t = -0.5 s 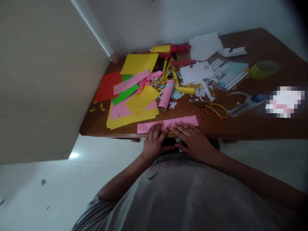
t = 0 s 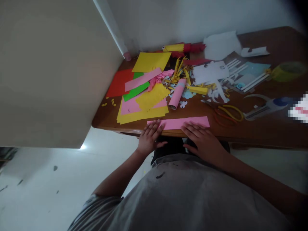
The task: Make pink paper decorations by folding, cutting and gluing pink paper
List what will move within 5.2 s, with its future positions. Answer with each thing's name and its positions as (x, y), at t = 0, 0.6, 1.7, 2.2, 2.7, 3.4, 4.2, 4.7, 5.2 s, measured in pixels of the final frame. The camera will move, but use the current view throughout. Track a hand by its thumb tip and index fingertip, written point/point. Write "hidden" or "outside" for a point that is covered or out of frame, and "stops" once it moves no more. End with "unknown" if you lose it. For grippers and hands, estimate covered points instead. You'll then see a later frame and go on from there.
pink paper strip: (178, 123) (178, 122) (176, 123) (179, 126) (179, 135) (183, 135) (170, 138) (167, 121) (171, 129)
left hand: (167, 141)/(164, 124) (178, 144)/(176, 126) (152, 133)/(150, 128) (157, 134)/(159, 130) (162, 128)/(165, 127) (172, 133)/(175, 132) (133, 132)/(132, 132) (148, 121)/(147, 120) (162, 127)/(165, 123)
right hand: (184, 144)/(181, 127) (178, 147)/(177, 130) (213, 133)/(210, 125) (185, 136)/(182, 131) (173, 132)/(174, 127) (183, 133)/(182, 136) (221, 137)/(221, 138) (196, 128)/(194, 111) (181, 130)/(181, 133)

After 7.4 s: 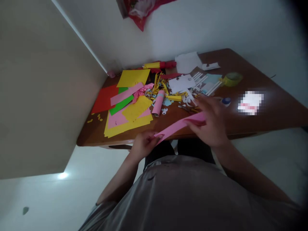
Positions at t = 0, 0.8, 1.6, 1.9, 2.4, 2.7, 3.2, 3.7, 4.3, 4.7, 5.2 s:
pink paper strip: (179, 126) (185, 117) (179, 139) stops
left hand: (162, 136)/(160, 140) (179, 138)/(175, 120) (175, 132)/(173, 133) (176, 127)/(176, 117) (177, 122)/(177, 112) (178, 121)/(178, 111) (179, 121)/(178, 111) (179, 120)/(178, 111) (178, 121)/(178, 113) (176, 121)/(178, 119) (176, 122)/(178, 118)
right hand: (187, 121)/(194, 109) (177, 123)/(177, 123) (181, 119)/(185, 124) (178, 123)/(186, 127) (184, 111)/(186, 116) stops

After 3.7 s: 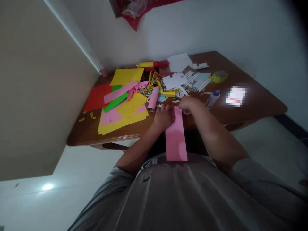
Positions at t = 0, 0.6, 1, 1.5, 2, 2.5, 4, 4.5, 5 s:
pink paper strip: (176, 135) (175, 135) (175, 135) (176, 134) (176, 135) (175, 135) (174, 135) (180, 133) (182, 132)
left hand: (174, 115)/(172, 107) (173, 116)/(172, 109) (171, 115)/(172, 114) (170, 117)/(173, 113) (171, 119)/(173, 109) (171, 119)/(172, 109) (173, 121)/(174, 114) (175, 121)/(175, 115) (175, 122)/(175, 113)

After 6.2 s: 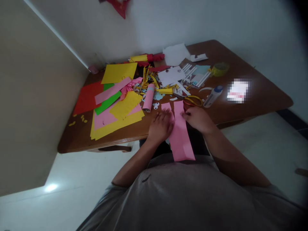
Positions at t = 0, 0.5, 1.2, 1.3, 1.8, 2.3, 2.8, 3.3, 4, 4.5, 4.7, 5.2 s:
pink paper strip: (180, 133) (182, 129) (181, 126) (180, 126) (180, 125) (178, 114) (172, 105) (173, 109) (175, 109) (176, 108) stops
left hand: (172, 123)/(172, 113) (173, 122)/(170, 111) (176, 124)/(173, 117) (176, 124)/(173, 117) (175, 124)/(173, 117) (170, 118)/(172, 110) (165, 116)/(167, 111) (165, 118)/(170, 111) (170, 121)/(172, 111) (170, 120)/(172, 109) (171, 121)/(172, 109) (172, 123)/(171, 109)
right hand: (181, 114)/(186, 120) (182, 114)/(186, 120) (181, 112)/(183, 118) (182, 113)/(183, 119) (182, 115)/(186, 121) (179, 103)/(178, 105) (178, 104)/(176, 106) (174, 103)/(179, 109) (180, 108)/(182, 113) (180, 107)/(183, 112) (180, 109)/(183, 116) (181, 112)/(184, 118)

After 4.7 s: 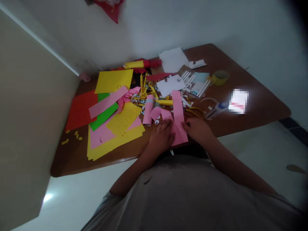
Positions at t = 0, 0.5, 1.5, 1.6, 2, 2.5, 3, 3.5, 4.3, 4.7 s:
pink paper strip: (178, 120) (180, 119) (190, 118) (192, 118) (186, 121) (186, 124) (169, 143) (180, 139) (167, 136) (156, 129)
pink paper strip: hidden hidden (168, 120) (168, 119) (164, 126) (105, 118) (104, 121) stops
left hand: (174, 134)/(174, 122) (175, 136)/(173, 122) (177, 138)/(174, 121) (178, 142)/(174, 123) (166, 141)/(169, 137) (106, 114)/(84, 103) (159, 129)/(168, 125) (159, 149)/(156, 149) (131, 137)/(137, 135) (173, 133)/(171, 122)
right hand: (182, 122)/(186, 128) (184, 125)/(187, 131) (190, 136)/(194, 142) (194, 137)/(198, 141) (195, 132)/(193, 130) (194, 128)/(192, 127) (191, 142)/(188, 141) (195, 139)/(193, 134) (201, 136)/(205, 135) (182, 142)/(181, 140)

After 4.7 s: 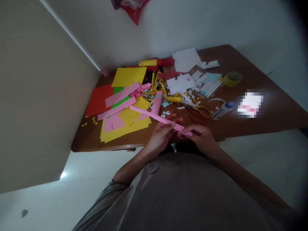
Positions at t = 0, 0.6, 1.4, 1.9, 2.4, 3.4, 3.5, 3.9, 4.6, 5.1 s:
pink paper strip: (161, 119) (155, 109) (177, 105) (178, 123) (171, 127) (170, 128) (170, 128) (170, 128) (183, 123) (182, 122)
left hand: (176, 124)/(175, 116) (171, 116)/(169, 109) (182, 130)/(182, 136) (165, 135)/(163, 136) (158, 135)/(156, 138) (165, 147)/(161, 134) (167, 148)/(161, 134) (166, 147)/(161, 133) (158, 145)/(156, 134) (158, 145)/(156, 135)
right hand: (184, 134)/(183, 133) (179, 132)/(178, 133) (182, 123)/(183, 124) (183, 119)/(187, 106) (171, 126)/(174, 127) (170, 125)/(174, 127) (170, 125)/(174, 127) (171, 125)/(174, 127) (158, 129)/(161, 131) (158, 129)/(161, 130)

